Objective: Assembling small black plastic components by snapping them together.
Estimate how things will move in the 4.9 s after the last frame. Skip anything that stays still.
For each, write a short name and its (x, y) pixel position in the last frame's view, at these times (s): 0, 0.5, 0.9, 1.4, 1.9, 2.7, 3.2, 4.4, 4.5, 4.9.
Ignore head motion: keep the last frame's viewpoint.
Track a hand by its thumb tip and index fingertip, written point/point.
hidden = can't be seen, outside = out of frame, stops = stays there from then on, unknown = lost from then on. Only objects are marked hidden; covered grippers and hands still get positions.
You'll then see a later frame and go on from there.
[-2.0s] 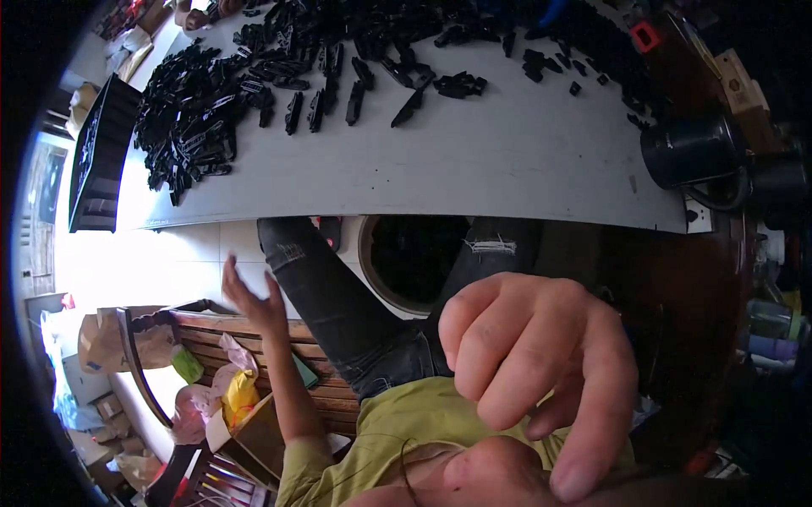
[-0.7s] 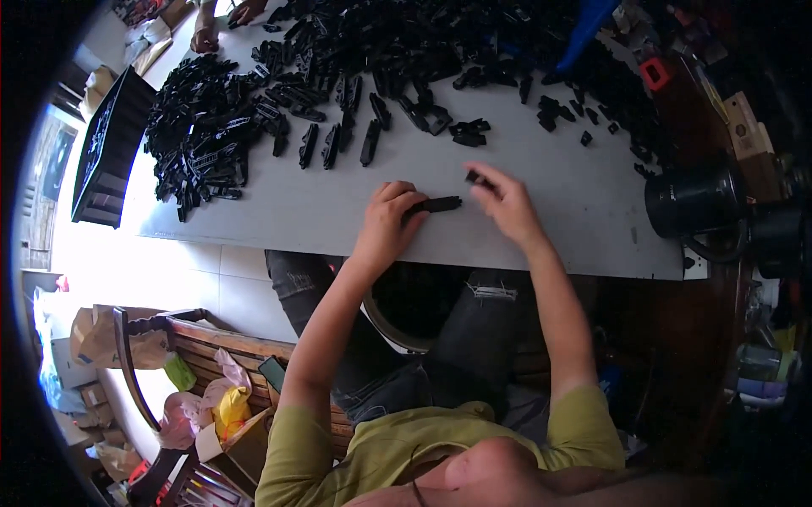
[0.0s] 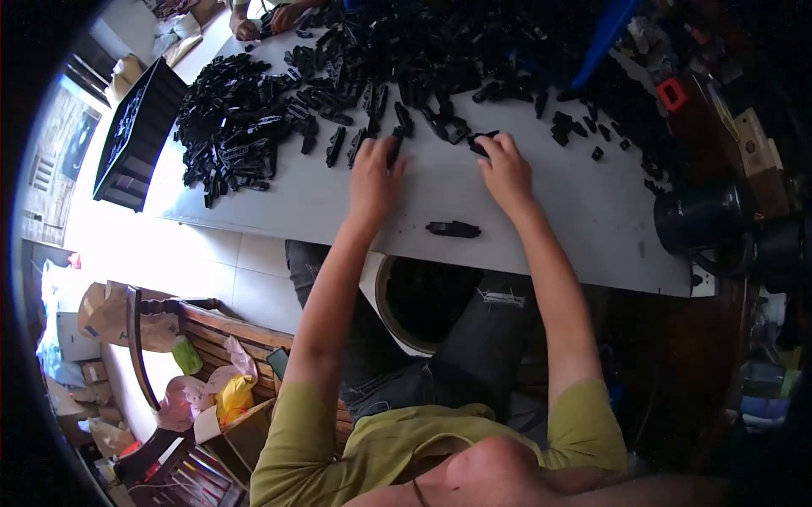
long black plastic piece: (395, 146) (444, 197) (445, 203) (445, 200) hidden hidden hidden hidden hidden hidden
small black plastic clip: (480, 144) (492, 166) (475, 196) hidden hidden hidden hidden hidden hidden hidden
small black plastic clip: hidden hidden (508, 250) (508, 250) (528, 212) (490, 226) hidden hidden hidden hidden
long black plastic piece: (355, 146) (355, 146) (355, 146) (355, 146) (388, 171) (448, 222) hidden hidden hidden hidden
long black plastic piece: (335, 146) (335, 146) (335, 146) (335, 146) (335, 146) (383, 170) (420, 190) (441, 216) (444, 217) (437, 220)
small black plastic clip: hidden (499, 140) (499, 140) (499, 140) (499, 140) (499, 140) (499, 140) (474, 218) (478, 219) hidden
left hand: (407, 165)/(401, 148) (433, 204)/(439, 188) (434, 209)/(435, 194) (434, 208)/(435, 194) (396, 173)/(383, 146) (443, 230)/(445, 214) (435, 194)/(443, 172) (430, 221)/(437, 204) (431, 226)/(432, 210) (434, 228)/(434, 210)
right hand: (479, 160)/(477, 142) (485, 173)/(489, 154) (477, 204)/(476, 185) (478, 223)/(480, 193) (531, 208)/(522, 193) (482, 235)/(484, 215) (485, 193)/(488, 168) (465, 229)/(471, 212) (466, 231)/(472, 214) (461, 219)/(459, 204)

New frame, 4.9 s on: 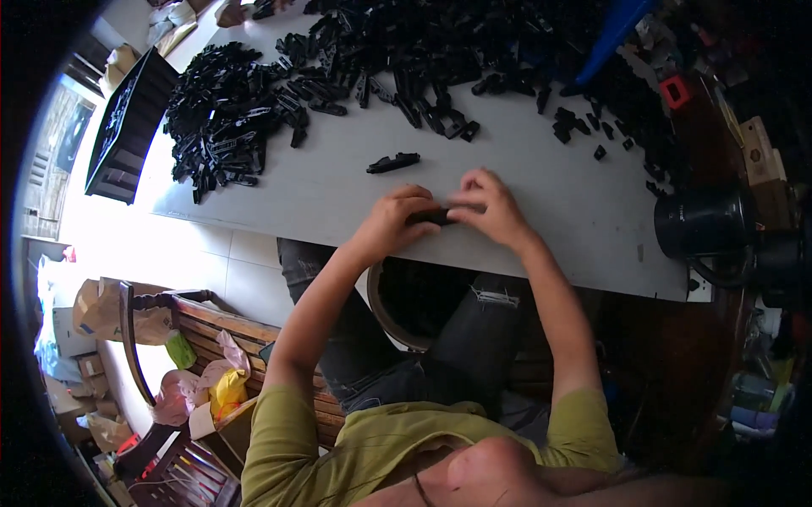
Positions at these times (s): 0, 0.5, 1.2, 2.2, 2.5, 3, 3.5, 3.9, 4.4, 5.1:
long black plastic piece: (431, 217) (451, 226) stops
long black plastic piece: (393, 162) (420, 182) (426, 183) (428, 194) stops
small black plastic clip: (468, 131) (483, 150) (463, 185) hidden hidden hidden hidden hidden hidden hidden
long black plastic piece: hidden (411, 110) (411, 110) (405, 133) (423, 156) (407, 161) (428, 181) stops
small black plastic clip: hidden hidden hidden (468, 131) (477, 134) (446, 164) hidden hidden hidden hidden
long black plastic piece: hidden hidden hidden (435, 113) (435, 113) (435, 113) (435, 113) (437, 150) (426, 148) (428, 155)
small black plastic clip: hidden hidden hidden hidden hidden (466, 129) (469, 132) (474, 137) (456, 148) (468, 154)
left hand: (428, 224)/(429, 206) (416, 197)/(421, 184) (421, 199)/(422, 185) (406, 148)/(402, 128) (408, 162)/(409, 145) (410, 179)/(409, 160) (416, 160)/(420, 145) (431, 157)/(435, 138) (435, 152)/(434, 137) (418, 162)/(422, 150)
right hand: (457, 215)/(456, 199) (476, 159)/(474, 142) (455, 197)/(447, 176) (466, 137)/(471, 122) (464, 131)/(466, 117) (436, 175)/(432, 152) (446, 154)/(456, 131) (459, 143)/(463, 128) (443, 153)/(447, 134) (458, 164)/(451, 141)

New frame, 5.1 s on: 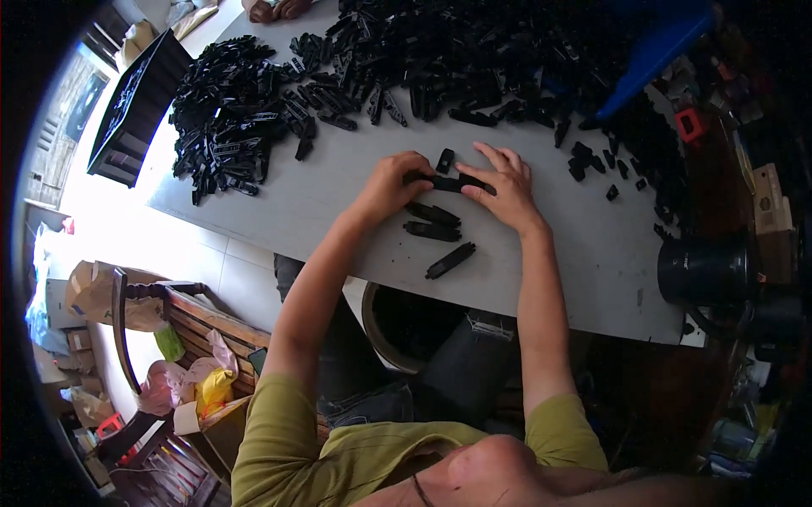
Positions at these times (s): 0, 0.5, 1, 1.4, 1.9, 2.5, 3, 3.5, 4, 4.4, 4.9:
long black plastic piece: (450, 260) (450, 260) (450, 260) (450, 260) (450, 260) (450, 260) (450, 260) (450, 260) (450, 260) (455, 303) hidden
long black plastic piece: (433, 231) (433, 231) (433, 231) (433, 231) (433, 231) (433, 231) (433, 231) (433, 231) (433, 231) (407, 288) hidden
long black plastic piece: (434, 214) (434, 214) (434, 214) (434, 214) (434, 214) (434, 214) (434, 214) (434, 214) (434, 214) (438, 278) hidden
long black plastic piece: (435, 181) (439, 179) (435, 182) (432, 183) (433, 181) (441, 221) (441, 221) (441, 221) (441, 221) hidden hidden
small black plastic clip: (445, 161) (445, 161) (445, 161) (445, 161) (445, 161) (419, 143) (492, 169) (474, 195) (455, 203) hidden hidden
long black plastic piece: hidden hidden hidden hidden hidden hidden (426, 158) (434, 197) (427, 198) (429, 254) hidden
long black plastic piece: hidden hidden hidden hidden hidden hidden (415, 142) (434, 177) (434, 177) (426, 167) (443, 196)
left hand: (425, 187)/(429, 175) (426, 187)/(427, 175) (426, 189)/(428, 177) (423, 190)/(426, 178) (425, 188)/(427, 177) (397, 118)/(394, 95) (411, 168)/(417, 150) (427, 209)/(435, 192) (425, 207)/(423, 191) (421, 186)/(424, 183) (431, 217)/(441, 208)
right hand: (465, 192)/(461, 167) (462, 192)/(458, 167) (466, 197)/(457, 169) (458, 195)/(453, 169) (452, 196)/(446, 170) (425, 150)/(422, 131) (489, 169)/(486, 164) (460, 202)/(458, 181) (447, 210)/(443, 190) (445, 262)/(440, 241) (570, 154)/(594, 139)

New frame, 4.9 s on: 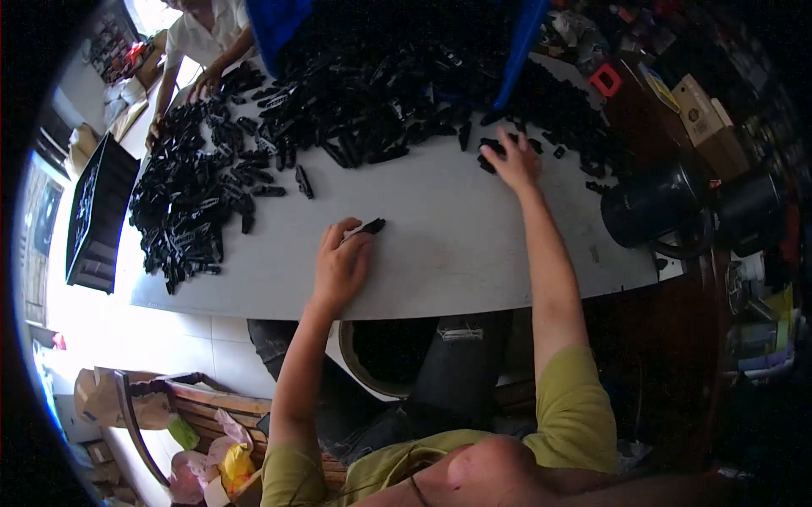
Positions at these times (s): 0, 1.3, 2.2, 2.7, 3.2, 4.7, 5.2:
long black plastic piece: hidden hidden hidden hidden hidden (369, 304) (384, 311)
small black plastic clip: hidden hidden hidden hidden hidden (447, 279) (422, 303)
left hand: (364, 251)/(370, 240) (421, 207)/(405, 153) (441, 213)/(426, 164) (420, 233)/(411, 183) (397, 267)/(394, 211) (376, 305)/(362, 285) (382, 320)/(381, 302)
right hand: (479, 150)/(498, 128) (437, 74)/(449, 54) (445, 62)/(457, 58) (377, 120)/(389, 112) (441, 142)/(448, 127) (440, 288)/(437, 261) (417, 312)/(411, 295)

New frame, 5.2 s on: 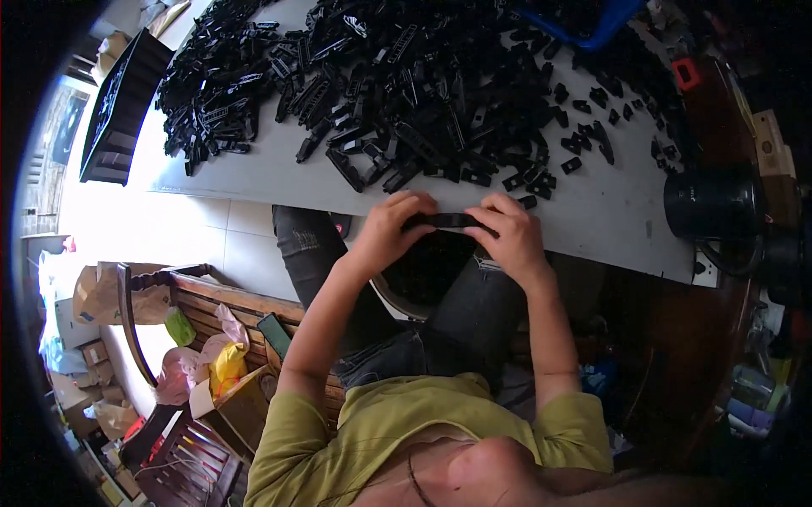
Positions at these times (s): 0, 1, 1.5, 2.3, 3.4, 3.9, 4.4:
long black plastic piece: hidden (399, 199) (418, 220) hidden hidden hidden hidden
small black plastic clip: hidden (479, 206) (449, 223) hidden hidden hidden hidden
long black plastic piece: hidden hidden hidden (412, 193) (424, 220) (426, 215) hidden
small black plastic clip: hidden hidden hidden (491, 186) (459, 220) hidden hidden
left hand: (428, 231)/(433, 210) (401, 219)/(399, 200) (415, 231)/(413, 213) (402, 199)/(414, 179) (419, 226)/(425, 208) (422, 223)/(428, 205) (457, 211)/(479, 195)
right hand: (469, 231)/(469, 210) (475, 212)/(473, 188) (446, 227)/(438, 205) (475, 190)/(479, 170) (454, 229)/(454, 205) (446, 223)/(446, 201) (492, 198)/(496, 184)

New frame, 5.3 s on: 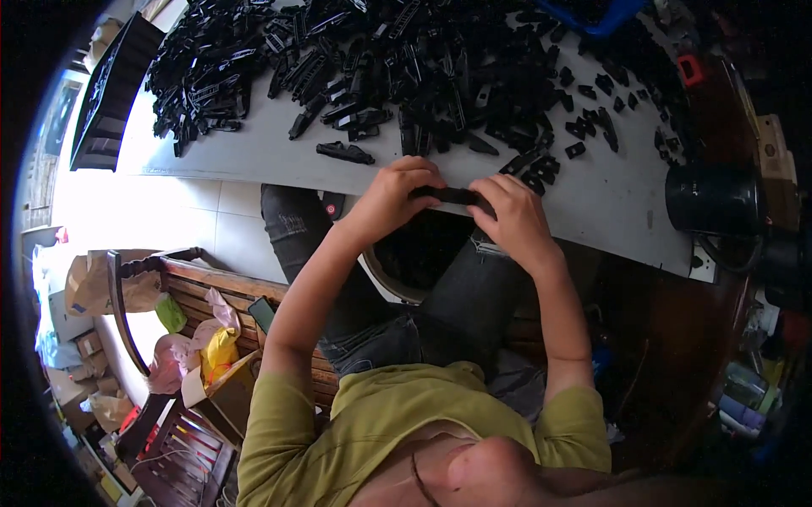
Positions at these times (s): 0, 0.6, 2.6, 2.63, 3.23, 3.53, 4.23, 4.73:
long black plastic piece: (345, 152) (345, 152) (390, 182) (395, 189) (418, 195) (428, 202) hidden hidden
small black plastic clip: hidden hidden (503, 175) (495, 179) (449, 197) hidden hidden hidden
long black plastic piece: hidden hidden hidden hidden hidden hidden (441, 141) (451, 178)
left hand: (434, 204)/(442, 184) (428, 207)/(436, 187) (385, 188)/(381, 168) (391, 194)/(387, 174) (415, 206)/(421, 186) (424, 209)/(431, 190) (418, 147)/(429, 127) (428, 182)/(443, 165)
right hand: (479, 206)/(477, 188) (462, 225)/(463, 206) (497, 181)/(492, 160) (491, 182)/(485, 161) (446, 212)/(444, 182) (453, 211)/(448, 188) (540, 181)/(543, 165) (565, 187)/(565, 163)

